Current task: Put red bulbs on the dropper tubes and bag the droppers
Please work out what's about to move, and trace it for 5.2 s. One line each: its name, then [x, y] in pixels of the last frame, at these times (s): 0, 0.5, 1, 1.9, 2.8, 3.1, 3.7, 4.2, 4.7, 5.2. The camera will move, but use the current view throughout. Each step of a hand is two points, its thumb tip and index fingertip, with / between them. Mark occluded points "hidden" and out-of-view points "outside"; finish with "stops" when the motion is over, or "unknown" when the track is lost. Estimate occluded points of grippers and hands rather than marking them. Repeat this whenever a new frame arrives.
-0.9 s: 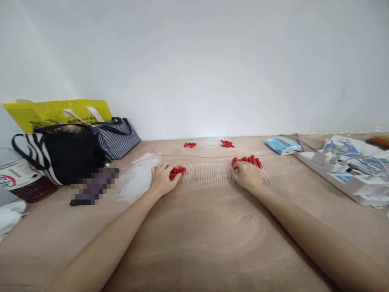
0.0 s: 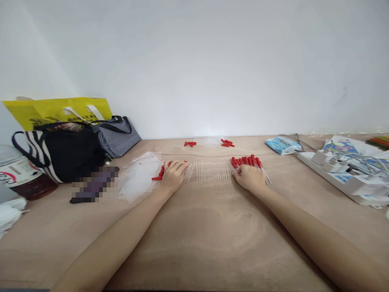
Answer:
red rubber bulb: hidden [202, 188] [203, 185] [200, 183] [204, 190] [204, 188] [210, 171] hidden hidden hidden
clear dropper tube: hidden [232, 168] [219, 178] [213, 183] [213, 189] [213, 187] [222, 176] hidden hidden hidden
red rubber bulb: hidden hidden hidden hidden hidden hidden hidden hidden [188, 165] [205, 191]
left hand: [186, 168]/[190, 166] [198, 190]/[205, 188] [204, 185]/[204, 186] [203, 182]/[204, 184] [207, 191]/[206, 193] [207, 189]/[207, 191] [203, 187]/[202, 172] [183, 171]/[183, 169] [189, 169]/[190, 167] [208, 193]/[209, 189]
right hand: [235, 173]/[239, 174] [236, 172]/[239, 176] [225, 182]/[220, 180] [221, 188]/[214, 185] [219, 190]/[212, 192] [217, 189]/[211, 189] [226, 177]/[225, 178] [245, 167]/[246, 168] [232, 170]/[236, 171] [234, 170]/[235, 171]

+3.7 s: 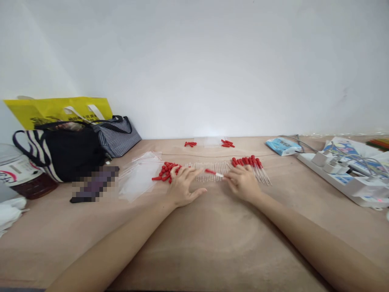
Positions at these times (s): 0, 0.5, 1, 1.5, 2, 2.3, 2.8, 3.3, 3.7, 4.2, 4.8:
red rubber bulb: hidden hidden [188, 165] [205, 191] [202, 180] [202, 180] [200, 182] [203, 189] [203, 190] [209, 173] hidden
clear dropper tube: hidden hidden hidden [228, 166] [214, 180] [213, 180] [212, 184] [214, 189] [213, 190] [222, 178] hidden
left hand: [203, 187]/[203, 173] [183, 171]/[183, 169] [189, 169]/[190, 167] [208, 193]/[209, 189] [202, 182]/[204, 181] [201, 181]/[205, 182] [203, 182]/[204, 184] [206, 189]/[206, 192] [207, 191]/[206, 194] [204, 185]/[203, 174] [185, 179]/[181, 173]
right hand: [226, 178]/[225, 178] [245, 167]/[246, 169] [232, 171]/[236, 172] [234, 170]/[235, 172] [224, 183]/[217, 182] [223, 184]/[217, 182] [220, 187]/[216, 187] [224, 189]/[218, 191] [220, 191]/[215, 193] [226, 178]/[226, 180] [247, 166]/[247, 165]

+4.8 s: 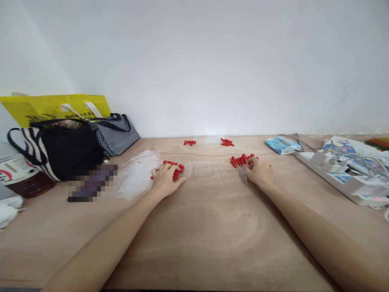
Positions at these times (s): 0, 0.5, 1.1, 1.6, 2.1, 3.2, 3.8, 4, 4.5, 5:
red rubber bulb: hidden hidden [202, 186] [202, 181] [201, 180] [203, 190] [203, 189] [203, 191] [203, 189] [237, 160]
clear dropper tube: hidden hidden [225, 167] [216, 179] [213, 181] [212, 188] [211, 189] [210, 191] [210, 189] [242, 168]
left hand: [184, 178]/[180, 172] [173, 171]/[178, 170] [204, 187]/[204, 186] [202, 182]/[205, 182] [201, 181]/[204, 183] [204, 188]/[205, 193] [206, 190]/[204, 194] [207, 192]/[204, 196] [207, 191]/[205, 193] [194, 179]/[195, 173]
right hand: [247, 165]/[246, 164] [243, 167]/[243, 169] [228, 167]/[230, 171] [223, 179]/[219, 179] [220, 185]/[213, 184] [225, 186]/[213, 188] [221, 189]/[215, 192] [221, 191]/[215, 193] [216, 192]/[212, 193] [241, 166]/[241, 164]

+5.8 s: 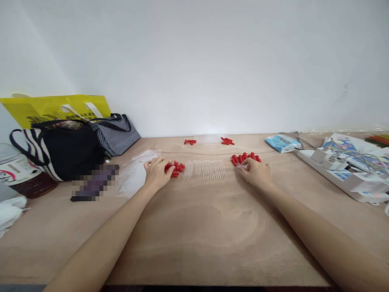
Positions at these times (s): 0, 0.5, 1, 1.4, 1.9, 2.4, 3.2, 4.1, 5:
red rubber bulb: hidden hidden [201, 181] [203, 192] [202, 182] [202, 185] [203, 190] [229, 160] hidden
clear dropper tube: hidden [223, 168] [223, 165] [221, 178] [215, 182] [212, 185] [212, 190] [234, 168] hidden
left hand: [173, 166]/[173, 167] [174, 164]/[175, 164] [197, 179]/[201, 179] [205, 195]/[208, 187] [204, 183]/[205, 184] [204, 185]/[205, 188] [208, 190]/[206, 194] [186, 173]/[185, 167] [175, 164]/[173, 164]
right hand: [239, 168]/[242, 168] [224, 166]/[229, 171] [225, 167]/[227, 169] [228, 181]/[222, 178] [224, 185]/[219, 185] [221, 188]/[217, 189] [219, 190]/[215, 193] [236, 170]/[235, 168] [222, 166]/[225, 170]

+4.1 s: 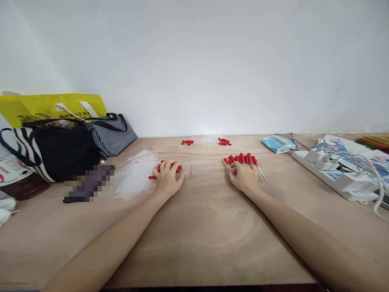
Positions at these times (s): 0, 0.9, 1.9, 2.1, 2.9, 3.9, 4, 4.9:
red rubber bulb: hidden hidden [200, 188] [200, 189] [199, 181] [200, 192] [200, 193] [225, 161]
clear dropper tube: hidden [218, 168] [224, 167] [219, 176] [209, 183] [209, 192] [209, 192] [228, 169]
left hand: [183, 173]/[182, 167] [171, 165]/[170, 165] [198, 189]/[196, 189] [203, 191]/[204, 185] [201, 183]/[203, 186] [206, 194]/[205, 197] [206, 194]/[206, 197] [180, 172]/[178, 167]
right hand: [233, 170]/[232, 168] [219, 166]/[222, 171] [228, 172]/[225, 171] [225, 179]/[220, 179] [217, 188]/[211, 187] [218, 192]/[210, 195] [216, 192]/[209, 195] [229, 168]/[228, 167]

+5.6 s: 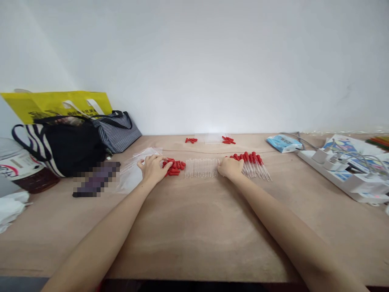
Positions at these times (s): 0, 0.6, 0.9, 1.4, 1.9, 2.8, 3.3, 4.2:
red rubber bulb: hidden hidden [204, 187] [204, 184] [202, 181] [204, 189] [204, 185] [234, 158]
clear dropper tube: [219, 165] [226, 162] [226, 170] [216, 182] [212, 183] [213, 189] [212, 186] hidden
left hand: [171, 162]/[168, 163] [177, 161]/[175, 162] [200, 189]/[201, 187] [207, 185]/[207, 186] [204, 181]/[205, 184] [208, 189]/[208, 193] [207, 186]/[206, 188] [203, 187]/[203, 185]
right hand: [220, 164]/[223, 167] [229, 167]/[230, 169] [232, 176]/[226, 173] [224, 184]/[220, 184] [220, 187]/[216, 187] [219, 189]/[216, 192] [217, 187]/[214, 188] [233, 162]/[233, 163]

